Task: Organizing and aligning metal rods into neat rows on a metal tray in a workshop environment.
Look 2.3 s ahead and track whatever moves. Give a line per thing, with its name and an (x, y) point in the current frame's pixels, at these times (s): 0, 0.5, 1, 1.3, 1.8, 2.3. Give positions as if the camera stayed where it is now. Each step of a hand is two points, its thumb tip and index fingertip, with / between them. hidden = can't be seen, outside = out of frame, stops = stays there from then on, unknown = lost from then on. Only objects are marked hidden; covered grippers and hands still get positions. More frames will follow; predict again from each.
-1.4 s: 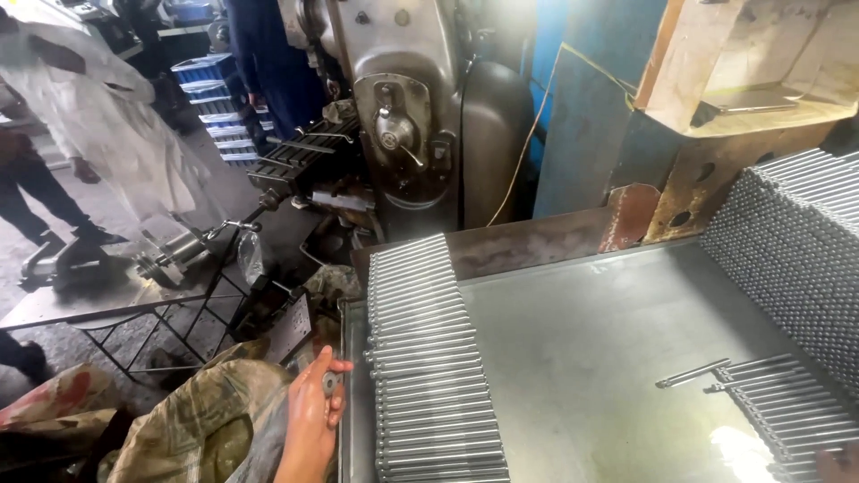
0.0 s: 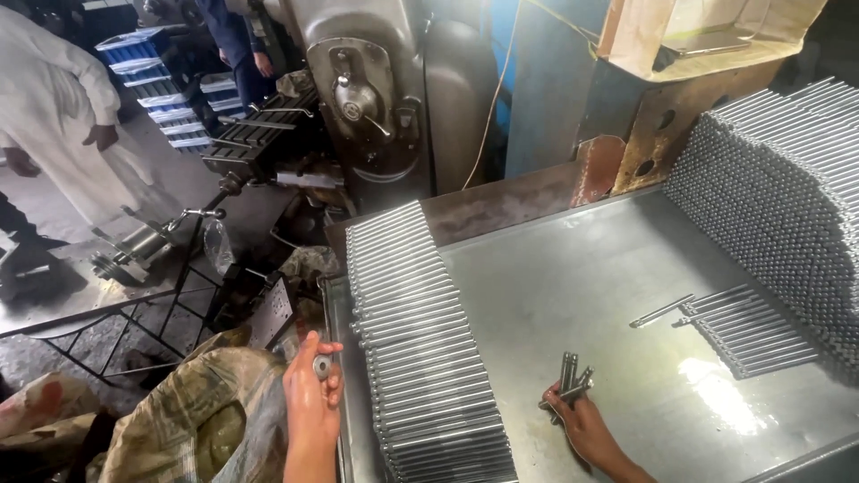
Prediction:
small bunch of metal rods: (569, 386) (462, 339) (406, 343) (400, 336) (399, 356) (401, 365)
small round metal ring gauge: (322, 365) hidden hidden hidden hidden (367, 365)
left hand: (314, 334)/(328, 352) (356, 314)/(382, 331) (355, 324)/(373, 355) (325, 319)/(359, 335) (348, 323)/(372, 352) (341, 323)/(370, 348)
right hand: (550, 392)/(547, 399) (472, 358)/(469, 357) (418, 365)/(429, 374) (447, 346)/(426, 338) (422, 367)/(419, 371) (411, 375)/(409, 367)

